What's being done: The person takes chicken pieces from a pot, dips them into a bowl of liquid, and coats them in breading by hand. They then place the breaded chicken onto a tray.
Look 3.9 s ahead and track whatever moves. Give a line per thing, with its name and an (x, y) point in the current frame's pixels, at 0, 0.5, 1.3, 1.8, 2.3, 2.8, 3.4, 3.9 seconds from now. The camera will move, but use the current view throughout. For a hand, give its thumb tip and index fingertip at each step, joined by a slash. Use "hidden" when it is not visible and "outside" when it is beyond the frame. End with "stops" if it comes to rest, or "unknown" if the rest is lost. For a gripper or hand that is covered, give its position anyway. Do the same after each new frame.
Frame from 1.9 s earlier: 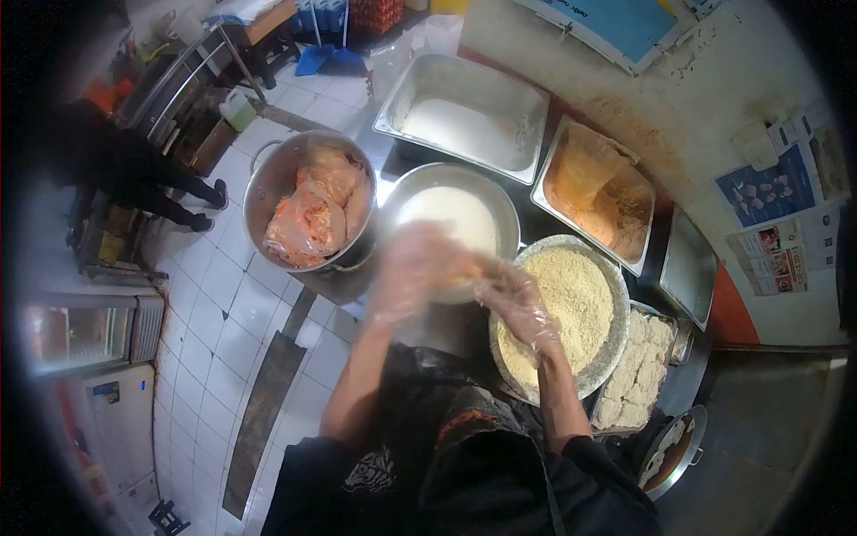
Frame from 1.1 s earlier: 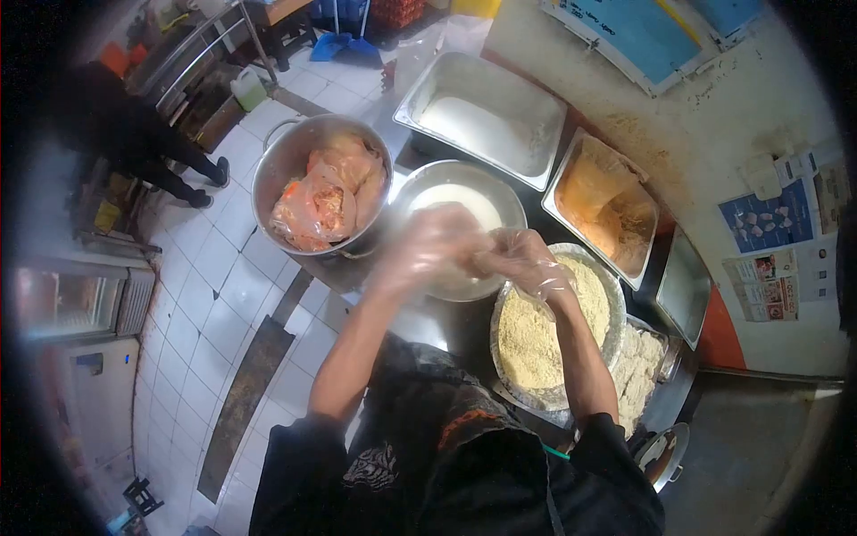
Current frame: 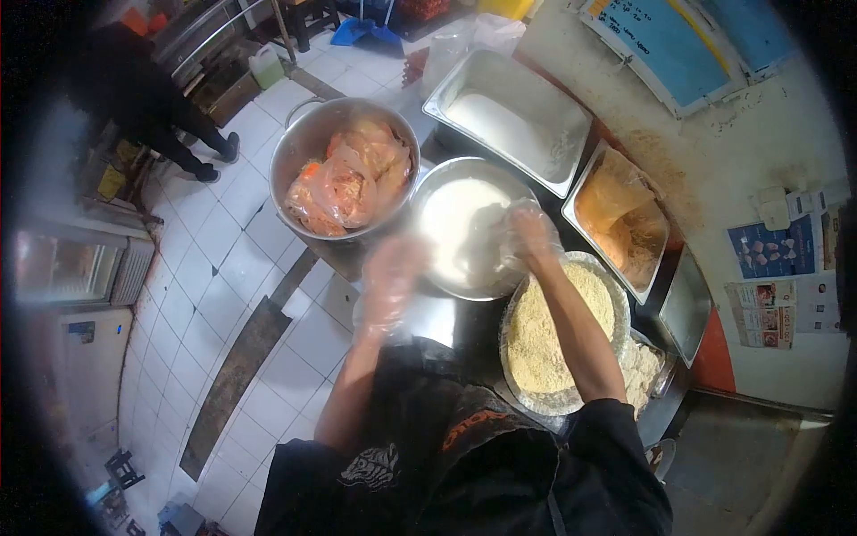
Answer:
chicken piece: (506, 244) (537, 191) (461, 225) (466, 216) (482, 221) (557, 242) (556, 319) (556, 319)
left hand: (419, 243)/(423, 245) (431, 256)/(430, 258) (567, 323)/(588, 287) (550, 394)/(580, 376) (539, 394)/(554, 370) (533, 392)/(551, 367) (541, 367)/(548, 336) (530, 351)/(545, 335)
right hand: (500, 222)/(507, 217) (561, 189)/(566, 182) (504, 239)/(507, 232) (515, 233)/(520, 224) (521, 227)/(521, 235) (601, 252)/(592, 253) (588, 349)/(595, 349) (583, 358)/(565, 358)

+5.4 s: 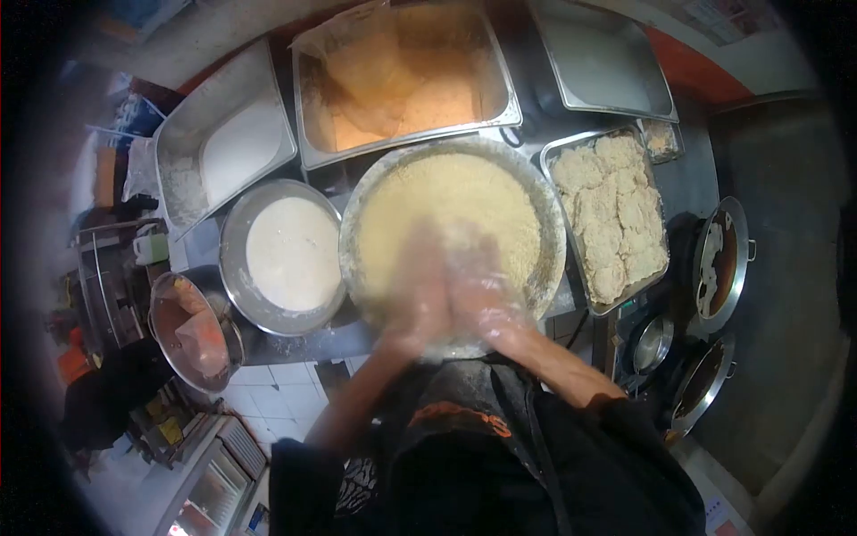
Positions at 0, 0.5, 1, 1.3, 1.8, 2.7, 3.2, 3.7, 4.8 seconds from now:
left hand: (415, 250)/(429, 214) (431, 209)/(410, 176) (467, 241)/(468, 215) (459, 258)/(463, 234) (437, 274)/(443, 252) (462, 262)/(466, 247) (461, 262)/(470, 252) (446, 284)/(454, 271) (483, 261)/(436, 210)
right hand: (458, 277)/(450, 243) (491, 195)/(489, 178) (409, 218)/(402, 197) (400, 239)/(390, 211) (388, 253)/(371, 227) (423, 247)/(405, 215) (414, 254)/(391, 238) (390, 282)/(374, 252) (461, 224)/(461, 188)

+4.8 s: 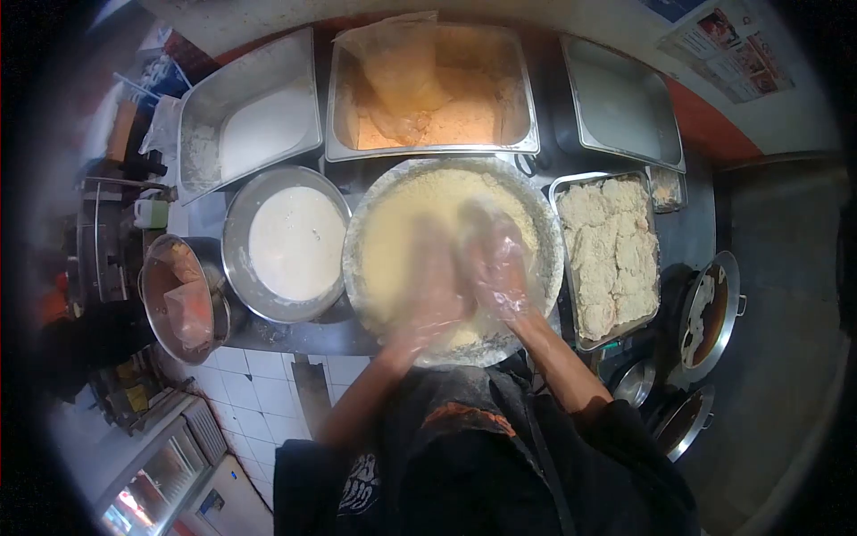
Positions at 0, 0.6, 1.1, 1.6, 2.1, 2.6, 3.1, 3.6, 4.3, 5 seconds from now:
chicken piece: hidden hidden hidden hidden (433, 188) (487, 258) (487, 252) (469, 245) (643, 229) (652, 241)
left hand: (482, 277)/(445, 221) (458, 290)/(468, 273) (461, 307)/(450, 294) (475, 283)/(470, 253) (470, 278)/(470, 246) (444, 307)/(443, 281) (419, 296)/(421, 271) (407, 294)/(406, 267) (407, 290)/(408, 268) (405, 287)/(406, 265)
right hand: (466, 238)/(471, 205) (405, 249)/(397, 229) (395, 273)/(387, 248) (398, 239)/(394, 208) (428, 216)/(435, 187) (468, 244)/(490, 221) (440, 256)/(466, 239) (466, 267)/(492, 224) (656, 231)/(654, 218) (656, 225)/(658, 223)

